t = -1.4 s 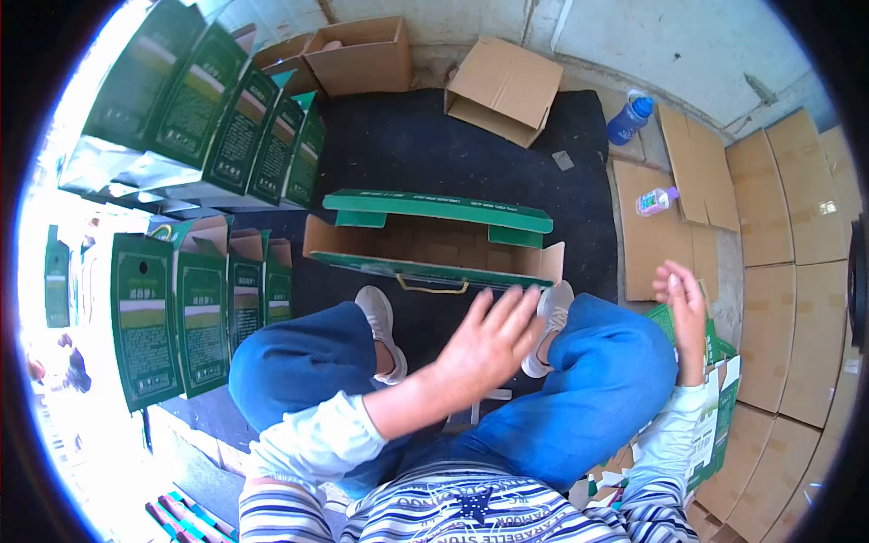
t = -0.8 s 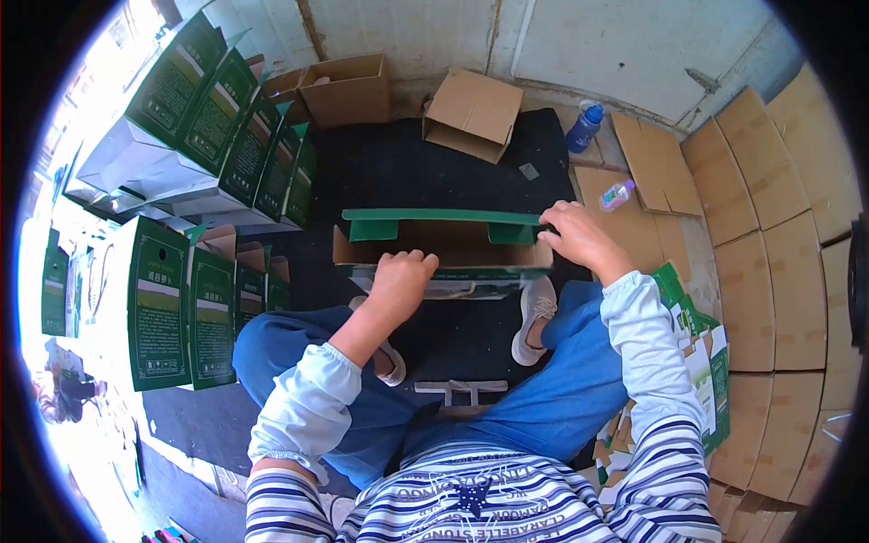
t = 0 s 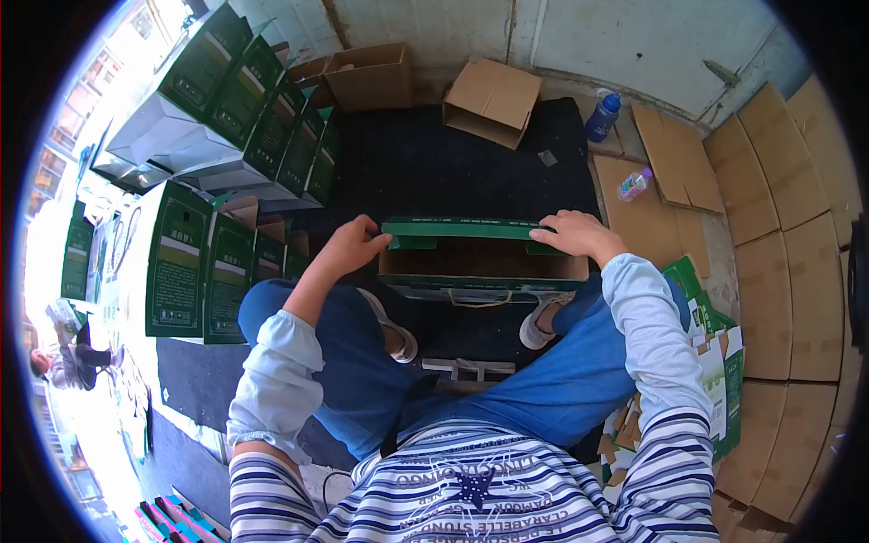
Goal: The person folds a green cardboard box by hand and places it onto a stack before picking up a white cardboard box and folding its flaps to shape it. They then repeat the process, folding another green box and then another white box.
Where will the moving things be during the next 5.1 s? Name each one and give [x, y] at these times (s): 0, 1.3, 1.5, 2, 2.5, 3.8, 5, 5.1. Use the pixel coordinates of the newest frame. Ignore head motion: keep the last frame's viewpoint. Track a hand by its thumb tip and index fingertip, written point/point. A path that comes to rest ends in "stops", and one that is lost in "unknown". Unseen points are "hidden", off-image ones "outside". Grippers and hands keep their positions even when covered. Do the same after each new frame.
green and white cardboard gift box: [478, 261] [480, 259] [481, 259] [480, 259] [475, 259] [478, 247] [205, 40] [135, 112]
left hand: [384, 239]/[369, 232] [406, 263]/[400, 249] [407, 264]/[400, 250] [406, 265]/[401, 248] [400, 225]/[395, 231] [405, 235]/[391, 242] unknown
right hand: [538, 244]/[547, 223] [543, 241]/[548, 207] [569, 236]/[583, 245] [539, 255]/[553, 264] [540, 257]/[551, 256] [552, 232]/[564, 224] [523, 18]/[480, 9] outside/[351, 17]

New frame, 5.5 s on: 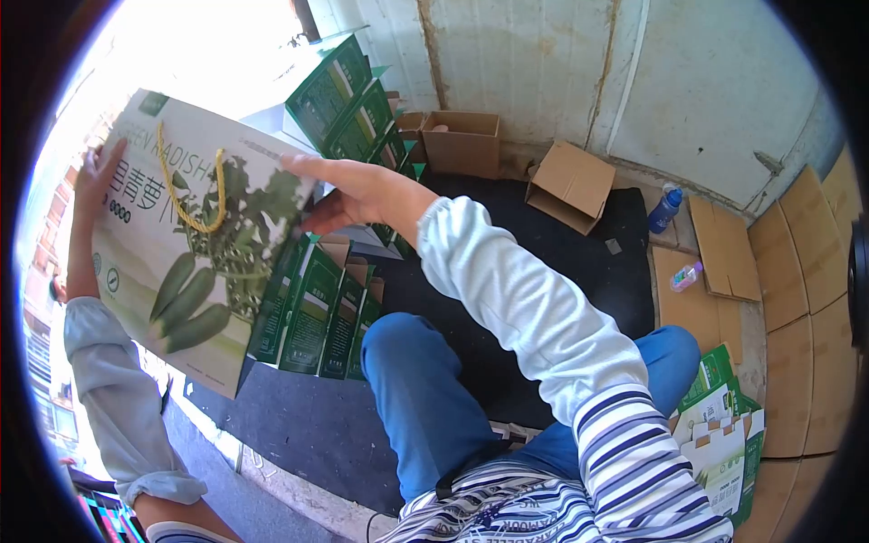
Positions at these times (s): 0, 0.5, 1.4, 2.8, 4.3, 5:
green and white cardboard gift box: [197, 231] [197, 254] [207, 240] stops
green and white cardboard gift box: [722, 464] [722, 464] [722, 464] [712, 488] [566, 320] [554, 291]
left hand: [122, 144]/[106, 151] [193, 257]/[182, 198] [299, 327]/[298, 286] [504, 307]/[493, 291] [548, 284]/[555, 270] [540, 281]/[544, 258]
right hand: [289, 155]/[287, 192] [273, 230]/[299, 205] [708, 389]/[703, 378] [695, 479]/[687, 474] [588, 410]/[554, 418] [560, 293]/[570, 290]

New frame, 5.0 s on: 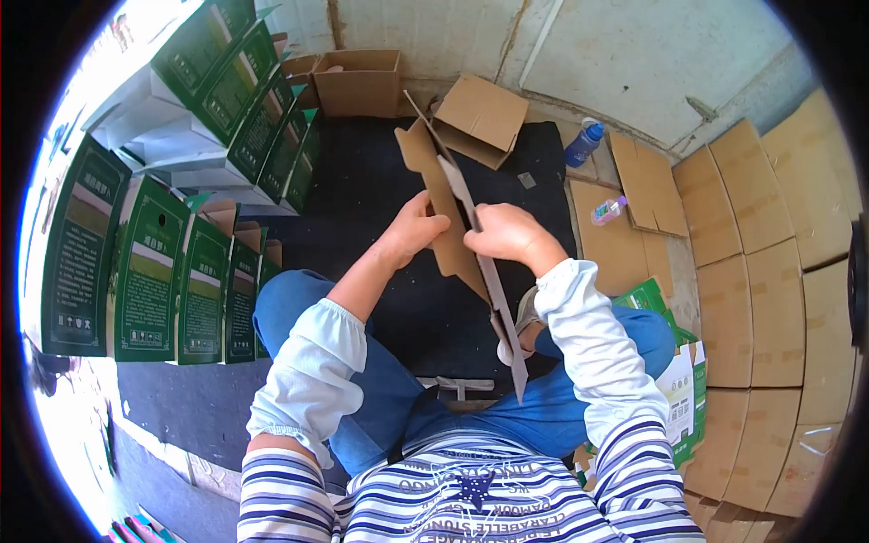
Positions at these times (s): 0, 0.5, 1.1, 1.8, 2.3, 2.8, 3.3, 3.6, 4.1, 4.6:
green and white cardboard gift box: [464, 231] [497, 237] [490, 246] [477, 239] [472, 231] [487, 244] [491, 244] [511, 234] [503, 223] [502, 224]
left hand: [447, 221]/[451, 194] [438, 220]/[442, 191] [435, 237]/[438, 219] [419, 204]/[420, 194] [409, 198]/[399, 180] [422, 266]/[392, 211] [384, 250]/[367, 232] [412, 241]/[382, 206] [400, 188]/[400, 195] [395, 181]/[379, 185]
right hand: [473, 232]/[484, 229] [549, 200]/[549, 204] [549, 192]/[571, 153] [560, 194]/[563, 177] [552, 183]/[547, 166] [545, 185]/[551, 152] [559, 192]/[586, 177] [559, 192]/[592, 183] [564, 196]/[597, 178] [563, 218]/[591, 189]

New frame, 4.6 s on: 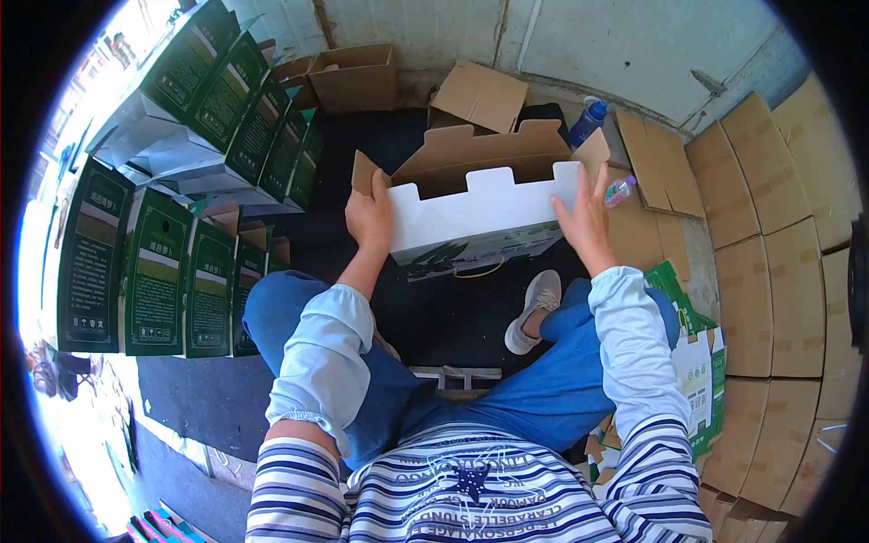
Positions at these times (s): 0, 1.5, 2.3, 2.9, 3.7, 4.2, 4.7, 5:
green and white cardboard gift box: [478, 206] [495, 203] [488, 203] [481, 208] [403, 195] [400, 210] [402, 219] [393, 217]
left hand: [380, 172]/[368, 178] [434, 218]/[422, 193] [432, 179]/[402, 154] [406, 183]/[397, 161] [380, 259]/[360, 211] [408, 273]/[375, 229] [410, 234]/[384, 188] [404, 237]/[378, 188]
right hand: [555, 198]/[584, 166] [594, 168]/[623, 149] [544, 205]/[555, 187] [542, 210]/[553, 189] [450, 209]/[463, 181] [441, 245]/[446, 199] [422, 219]/[423, 190] [364, 189]/[351, 164]

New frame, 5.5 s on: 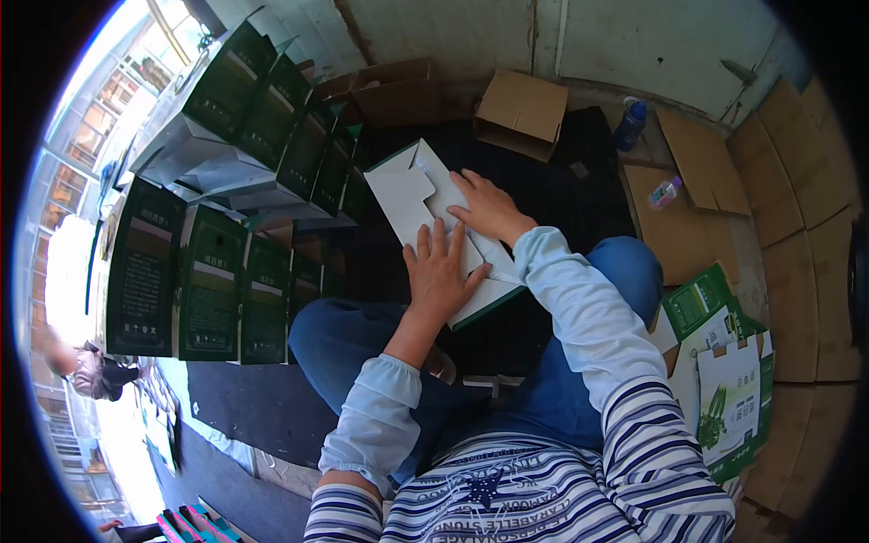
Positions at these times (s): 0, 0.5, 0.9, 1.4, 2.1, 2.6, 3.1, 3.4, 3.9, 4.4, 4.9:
green and white cardboard gift box: [441, 231] [434, 229] [444, 221] [441, 218] [434, 223] [446, 225] [481, 190] [535, 198] [487, 247] [495, 224] [522, 254]
left hand: [482, 265]/[458, 223] [440, 254]/[437, 228] [415, 246]/[440, 221] [416, 258]/[432, 222] [410, 242]/[403, 202] [425, 222]/[416, 236] [482, 241]/[448, 198] [477, 278]/[473, 231] [460, 236]/[450, 218] [453, 246]/[455, 228] [461, 236]/[480, 224]
right hand: [454, 208]/[457, 176] [454, 271]/[464, 255] [446, 294]/[451, 253] [445, 293]/[447, 254] [477, 268]/[484, 239] [480, 211]/[492, 206] [545, 195]/[527, 192] [611, 198]/[579, 194] [532, 233]/[523, 240] [601, 187]/[603, 157] unknown

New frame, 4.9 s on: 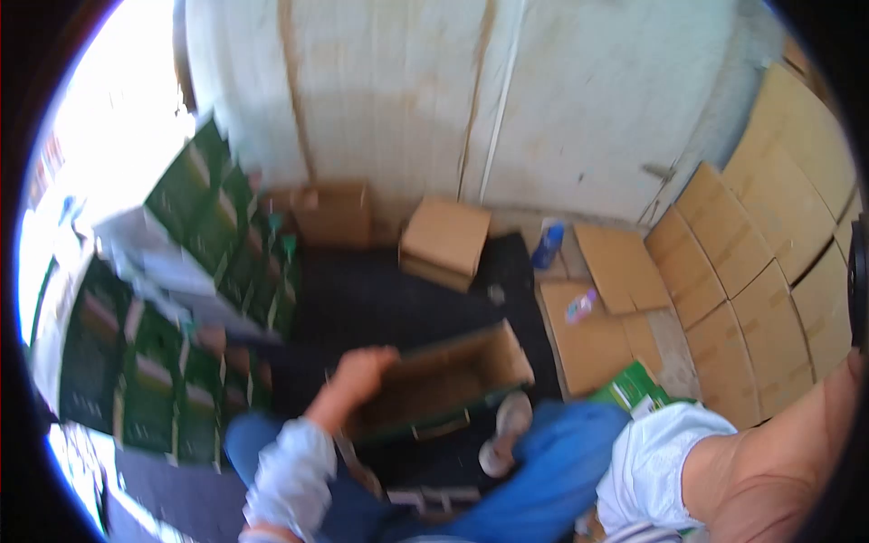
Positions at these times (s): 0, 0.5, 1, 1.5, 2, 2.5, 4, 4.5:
green and white cardboard gift box: [434, 387] [431, 379] [424, 382] [415, 383] [416, 375] [414, 379] [416, 384] [419, 387]
left hand: [379, 370]/[396, 360] [382, 364]/[384, 333] [348, 373]/[340, 337] [334, 367]/[317, 348] [337, 356]/[325, 364] [351, 385]/[356, 373] [342, 383]/[346, 380] [337, 390]/[330, 391]
right hand: outside/[765, 433] [797, 466]/[812, 346] [497, 353]/[493, 332] [464, 345]/[464, 318] [440, 362]/[439, 327] [466, 345]/[467, 330] [479, 340]/[479, 328] [472, 352]/[473, 331]

